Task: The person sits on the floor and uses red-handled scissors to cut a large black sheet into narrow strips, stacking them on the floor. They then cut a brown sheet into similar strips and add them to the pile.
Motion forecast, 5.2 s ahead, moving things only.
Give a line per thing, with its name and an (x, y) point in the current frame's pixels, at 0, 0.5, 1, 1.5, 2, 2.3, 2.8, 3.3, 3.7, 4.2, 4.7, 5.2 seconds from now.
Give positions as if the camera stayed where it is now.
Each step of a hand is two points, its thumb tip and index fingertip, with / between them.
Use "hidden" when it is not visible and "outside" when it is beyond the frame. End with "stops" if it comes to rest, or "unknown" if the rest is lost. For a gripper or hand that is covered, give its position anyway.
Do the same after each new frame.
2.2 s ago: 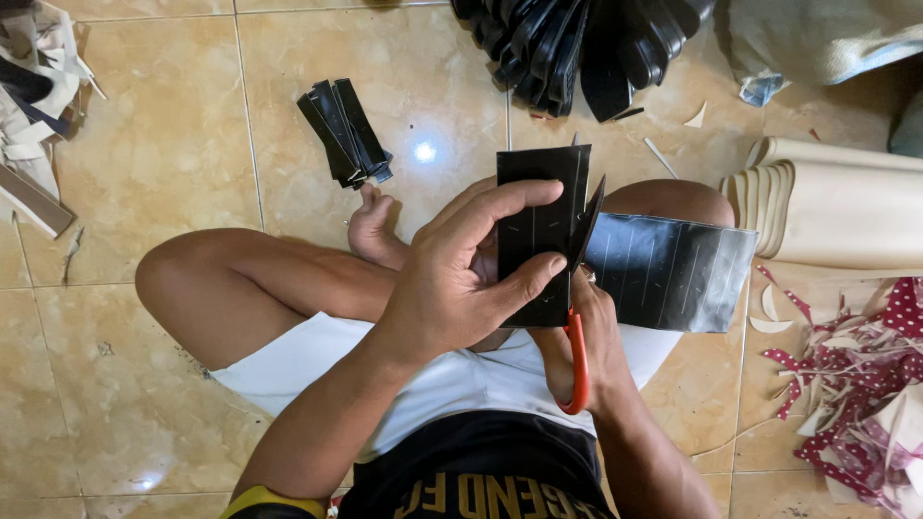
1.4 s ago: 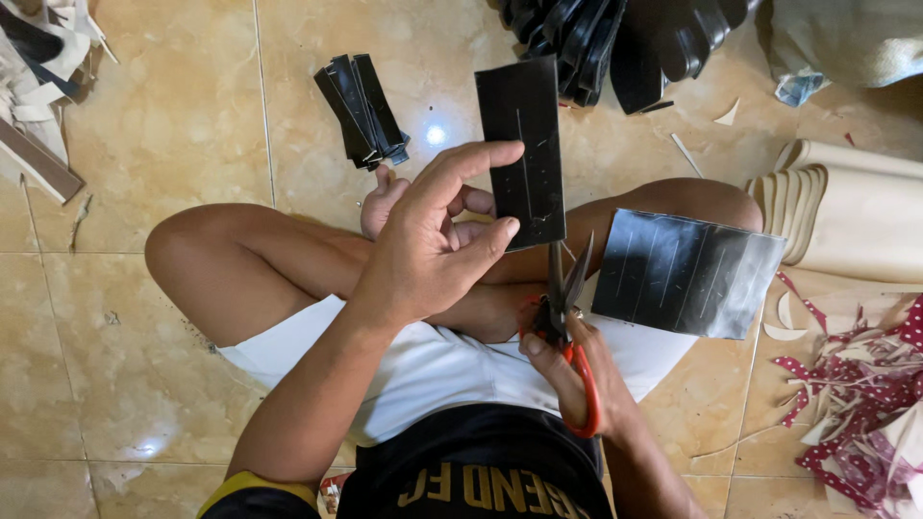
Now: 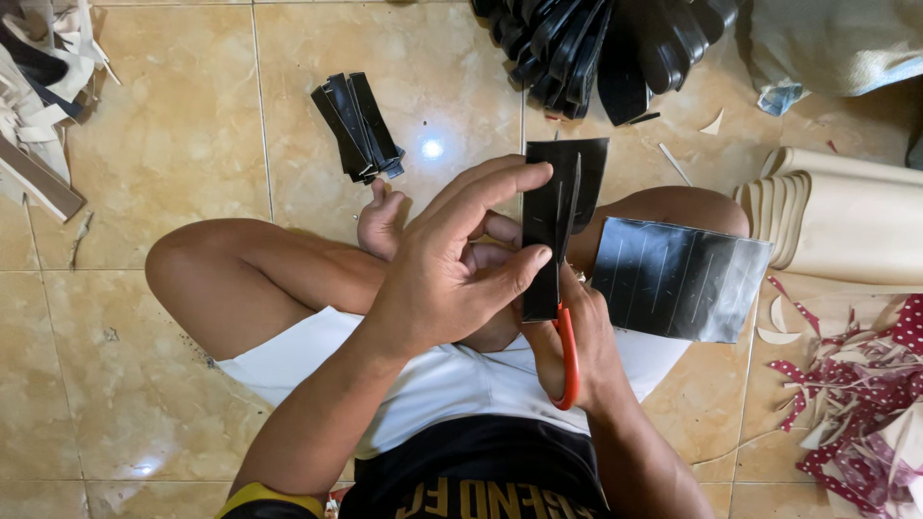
red-handled scissors: (561, 285) (559, 284) (528, 328) (557, 244) (574, 277) (581, 291) (588, 308) (647, 444) (614, 415) (608, 414) (595, 410) (602, 393)
large black lined sheet: (678, 280) (678, 280) (678, 280) (678, 280) (678, 280) (678, 280) (678, 280) (678, 276) (665, 291) (657, 303) (647, 306) (647, 312)
narrow black sheet piece: (554, 223) (539, 242) (477, 238) (450, 247) (328, 103) (345, 122) hidden hidden hidden hidden hidden hidden
left hand: (542, 253)/(542, 166) (547, 262)/(524, 143) (491, 207)/(495, 168) (461, 215)/(463, 189) (325, 111)/(316, 93) (348, 133)/(343, 117) (326, 116)/(302, 95) (632, 313)/(640, 280) (626, 343)/(626, 296) (618, 355)/(622, 309) (620, 326)/(622, 278) (625, 336)/(627, 287)
right hand: (517, 298)/(530, 278) (528, 306)/(539, 314) (520, 365)/(529, 385) (502, 278)/(516, 250) (541, 287)/(552, 272) (547, 304)/(556, 292) (557, 326)/(566, 309) (629, 449)/(623, 481) (597, 436)/(591, 424) (589, 429)/(591, 440) (580, 428)/(578, 441) (585, 410)/(581, 419)

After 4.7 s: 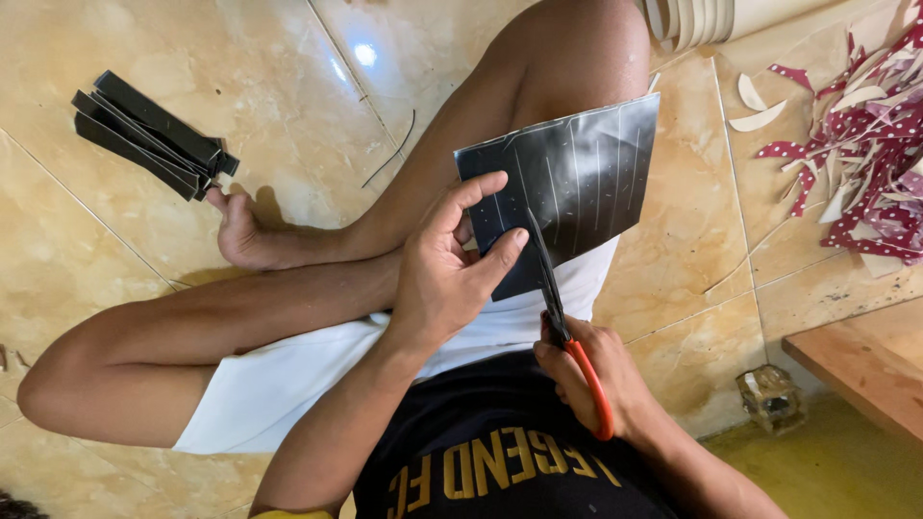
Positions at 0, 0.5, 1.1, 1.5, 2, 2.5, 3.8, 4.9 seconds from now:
red-handled scissors: (557, 320) (554, 302) (562, 283) (556, 269) (450, 284) (437, 279) (436, 243) (418, 249)
large black lined sheet: (560, 190) (561, 198) (590, 195) (586, 173) stops
narrow black sheet piece: hidden hidden hidden (491, 248) (245, 145) (237, 158) (245, 248) (261, 280)
left hand: (522, 240)/(505, 181) (526, 254)/(507, 195) (526, 247)/(511, 187) (485, 298)/(479, 239) (333, 253)/(249, 164) (321, 266)/(226, 167) (310, 267)/(174, 166) (278, 276)/(202, 184)
right hand: (544, 348)/(551, 357) (538, 331)/(543, 337) (547, 327)/(548, 320) (545, 294)/(544, 318) (430, 318)/(433, 275) (407, 316)/(412, 271) (403, 285)/(427, 287) (399, 295)/(425, 305)

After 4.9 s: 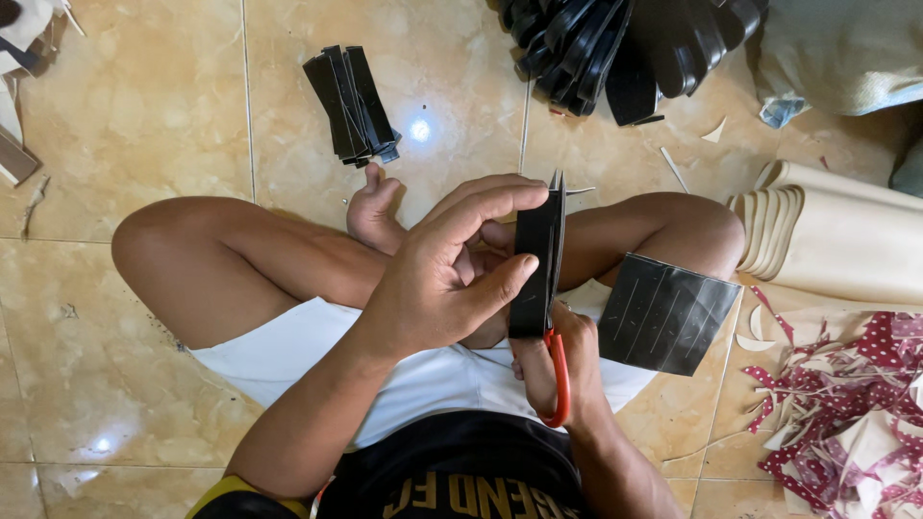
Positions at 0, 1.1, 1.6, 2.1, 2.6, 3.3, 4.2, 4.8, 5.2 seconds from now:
red-handled scissors: (552, 300) (582, 326) (743, 382) (595, 457) (604, 405) (593, 407) (599, 390) (549, 382) (552, 335)
large black lined sheet: (666, 314) (666, 314) (666, 314) (637, 282) (641, 301) (645, 329) (661, 348) (655, 326) (655, 326)
narrow black sheet piece: (534, 262) (310, 110) stops
left hand: (535, 266)/(537, 184) (314, 84)/(290, 72) (580, 317)/(586, 296) (609, 314)/(617, 274) (611, 349)/(621, 296) (616, 344)/(624, 289) (617, 356)/(627, 300) (550, 280)/(562, 213) (554, 275)/(568, 202)
right hand: (519, 325)/(525, 344) (560, 336)/(555, 360) (705, 371)/(701, 387) (580, 478)/(574, 470) (589, 424)/(583, 416) (576, 422)/(576, 434) (581, 431)/(582, 411) (532, 403)/(526, 378) (523, 350)/(528, 315)

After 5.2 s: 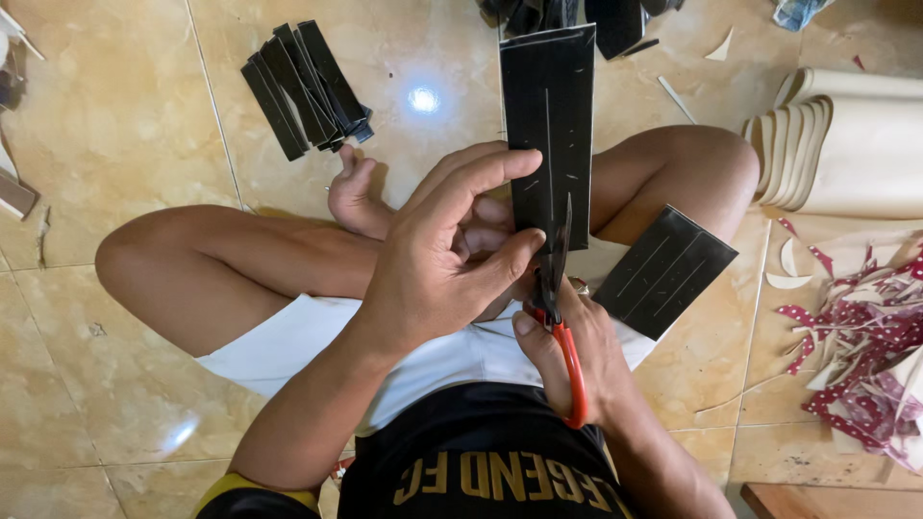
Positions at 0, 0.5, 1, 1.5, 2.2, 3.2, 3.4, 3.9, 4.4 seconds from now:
red-handled scissors: (552, 300) (551, 308) (564, 269) (561, 269) (573, 278) (762, 303) (745, 287) (567, 286) (573, 288)
large black lined sheet: (665, 271) (665, 271) (665, 271) (665, 271) (665, 271) (681, 266) (637, 246) (584, 115) (587, 124)
narrow black sheet piece: (548, 140) (529, 155) (550, 200) (535, 240) (267, 92) hidden hidden hidden hidden
left hand: (533, 240)/(532, 157) (525, 210)/(515, 125) (544, 235)/(540, 155) (548, 229)/(540, 146) (290, 74)/(280, 59) (636, 293)/(653, 241) (620, 286)/(645, 238) (576, 208)/(569, 100) (577, 226)/(569, 115)
right hand: (521, 320)/(526, 282) (523, 321)/(526, 329) (532, 297)/(538, 311) (528, 297)/(533, 307) (549, 296)/(545, 318) (701, 301)/(713, 290) (700, 299)/(691, 277) (539, 303)/(544, 269) (543, 300)/(547, 311)

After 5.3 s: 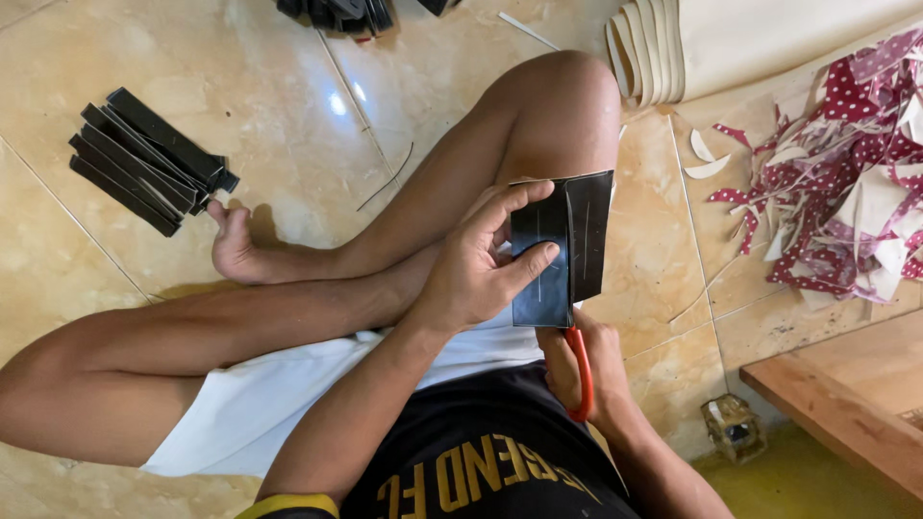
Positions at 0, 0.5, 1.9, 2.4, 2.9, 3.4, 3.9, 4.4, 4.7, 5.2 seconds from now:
red-handled scissors: (571, 304) (562, 284) (457, 289) (453, 246) (444, 245) (462, 274) (531, 245) (654, 247) (558, 276) (470, 267)
large black lined sheet: (574, 242) (549, 210) (549, 210) (549, 210) (549, 210) (549, 210) (549, 210) (559, 213) (443, 131) (381, 114)
narrow black sheet piece: hidden (521, 252) (320, 170) (359, 191) (358, 239) (323, 218) (130, 182) hidden hidden hidden
left hand: (556, 249)/(552, 183) (510, 306)/(513, 259) (353, 217)/(283, 134) (375, 230)/(316, 146) (369, 226)/(320, 151) (323, 216)/(329, 202) (117, 145)/(1, 159) (551, 257)/(542, 203) (464, 211)/(444, 143) (417, 224)/(365, 122)
right hand: (544, 327)/(554, 347) (536, 307)/(537, 334) (430, 309)/(445, 311) (422, 282)/(440, 287) (416, 289)/(433, 288) (444, 297)/(451, 323) (507, 263)/(509, 278) (625, 255)/(614, 270) (532, 299)/(527, 293) (441, 297)/(452, 263)

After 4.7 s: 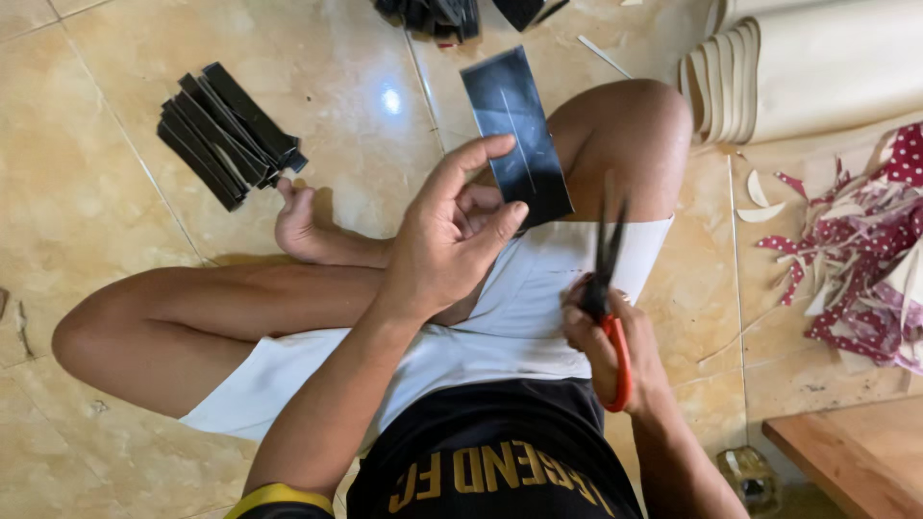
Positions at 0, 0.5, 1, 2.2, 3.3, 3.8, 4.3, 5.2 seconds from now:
red-handled scissors: (600, 293) (521, 273) (522, 277) (500, 263) (525, 254) (559, 270) (606, 258) (890, 92)
large black lined sheet: (516, 138) (465, 119) (464, 120) (478, 215) (190, 130) hidden hidden hidden
left hand: (523, 218)/(514, 149) (486, 226)/(458, 123) (487, 229)/(460, 130) (471, 218)/(450, 148) (187, 95)/(139, 82) unknown
right hand: (572, 312)/(566, 305) (490, 299)/(501, 267) (498, 294)/(509, 297) (476, 286)/(494, 286) (510, 275)/(512, 294) (531, 268)/(530, 286) (581, 269)/(572, 285) (785, 68)/(794, 57)

